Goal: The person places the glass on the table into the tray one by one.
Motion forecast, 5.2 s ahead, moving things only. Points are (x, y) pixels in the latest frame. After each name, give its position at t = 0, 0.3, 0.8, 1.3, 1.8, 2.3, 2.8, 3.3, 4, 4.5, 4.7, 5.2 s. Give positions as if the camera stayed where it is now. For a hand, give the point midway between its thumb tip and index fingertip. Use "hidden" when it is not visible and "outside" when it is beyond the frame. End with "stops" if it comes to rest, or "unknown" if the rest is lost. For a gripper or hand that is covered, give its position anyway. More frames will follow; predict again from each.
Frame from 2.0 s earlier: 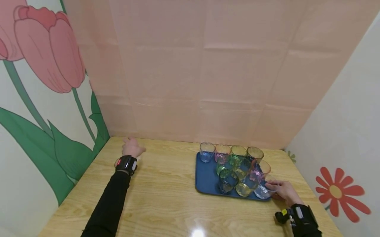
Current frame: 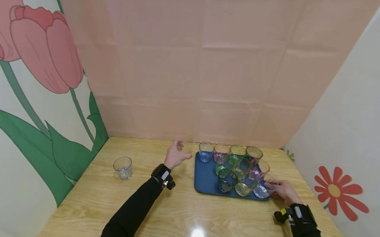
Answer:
clear drinking glass: (183, 147) (190, 150) (197, 154) (203, 162) (206, 164) stops
left hand: (198, 149) (204, 150) (210, 153) (215, 157) (218, 162) (218, 163) (218, 162) (212, 162) (194, 154) (178, 147) (174, 147) (159, 148)

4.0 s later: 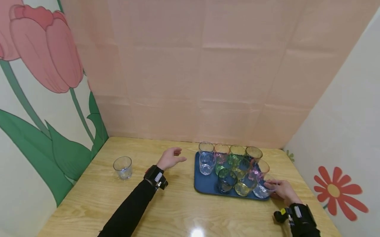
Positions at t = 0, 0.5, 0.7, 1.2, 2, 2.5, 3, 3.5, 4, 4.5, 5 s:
clear glass with dark rim: (123, 167) (123, 167) (123, 167) (123, 167) (123, 167) (124, 167) (127, 165) (135, 163) (148, 159) (155, 157) (169, 159)
left hand: (194, 154) (178, 147) (174, 146) (159, 148) (140, 153) (136, 160) (136, 164) (147, 158) (160, 156) (168, 154) (181, 157)

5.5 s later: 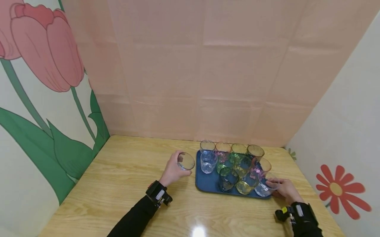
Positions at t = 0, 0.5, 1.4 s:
clear glass with dark rim: (185, 162) (193, 166) (204, 172)
left hand: (198, 162) (207, 166) (214, 173)

